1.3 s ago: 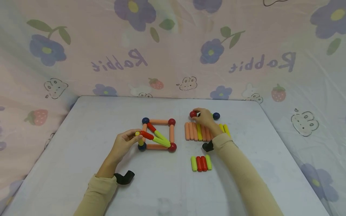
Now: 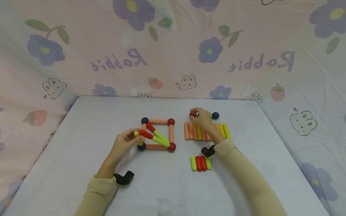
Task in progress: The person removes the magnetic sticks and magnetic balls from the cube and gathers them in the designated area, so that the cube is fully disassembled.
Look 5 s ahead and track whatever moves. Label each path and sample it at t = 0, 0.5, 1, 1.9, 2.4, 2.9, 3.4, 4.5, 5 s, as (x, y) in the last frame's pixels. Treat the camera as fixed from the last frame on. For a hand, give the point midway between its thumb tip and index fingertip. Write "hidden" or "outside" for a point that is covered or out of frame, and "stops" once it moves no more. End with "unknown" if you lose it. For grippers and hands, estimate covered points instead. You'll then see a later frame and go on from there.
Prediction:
short red magnetic stick: (146, 134) (146, 134) (146, 134) (162, 132) (187, 141) (209, 150) (213, 158) (212, 162) (212, 162)
left hand: (143, 135) (144, 142) (143, 145) stops
right hand: (192, 114) (157, 135) (147, 136) (161, 135) (187, 140) (209, 150) (212, 158) (212, 165) (198, 158)

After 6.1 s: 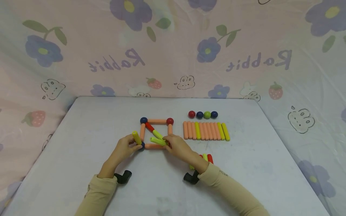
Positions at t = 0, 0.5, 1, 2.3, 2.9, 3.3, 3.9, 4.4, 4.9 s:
long lime-green magnetic stick: (158, 142) (163, 139) (173, 137) (229, 129) stops
right hand: (164, 144) (167, 143) (174, 144) (233, 137) (234, 137) (233, 136) (207, 143) (177, 152) (147, 145)

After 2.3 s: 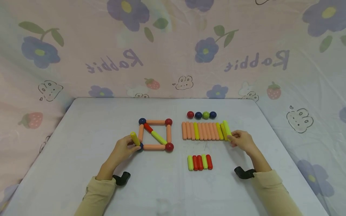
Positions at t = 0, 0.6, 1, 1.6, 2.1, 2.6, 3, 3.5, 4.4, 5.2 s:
long yellow magnetic stick: (135, 139) (135, 139) (136, 139) (136, 139) (135, 139) (136, 139) (136, 139) (141, 137) (156, 138) (188, 134)
right hand: (231, 137) (233, 138) (232, 136) (205, 143) (176, 153) (145, 146) (135, 140) (138, 141) (154, 144) (188, 138)

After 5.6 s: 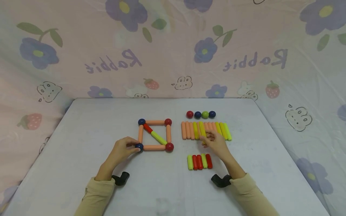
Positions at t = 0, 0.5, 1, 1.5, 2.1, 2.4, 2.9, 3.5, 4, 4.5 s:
long yellow magnetic stick: (203, 131) (223, 130) (231, 130) stops
right hand: (204, 135) (225, 133) (235, 133) (235, 133) (225, 136) (208, 141) (183, 148) (167, 149) stops

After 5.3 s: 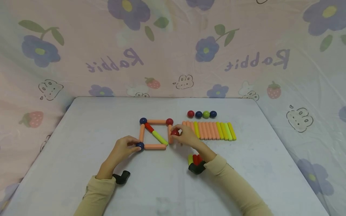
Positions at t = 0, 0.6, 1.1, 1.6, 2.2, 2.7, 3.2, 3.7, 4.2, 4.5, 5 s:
red magnetic ball: (176, 133) (182, 115) stops
long peach magnetic stick: (155, 146) (155, 146) (155, 146) (155, 146) (155, 146) (155, 146) (150, 147) (150, 147) (154, 145) (161, 145) (175, 143)
right hand: (172, 135) (182, 116) (185, 112) (185, 112) (178, 119) (154, 140) (146, 147) (148, 147) (150, 145) (158, 143) (172, 136)

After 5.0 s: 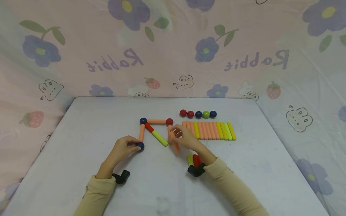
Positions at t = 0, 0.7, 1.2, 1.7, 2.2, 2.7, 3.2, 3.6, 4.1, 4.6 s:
long peach magnetic stick: (175, 143) (202, 136) (218, 133) (234, 130) stops
right hand: (172, 136) (200, 129) (218, 126) (234, 122) (237, 122) (237, 123) (224, 124) (206, 126) (184, 128) (172, 126)

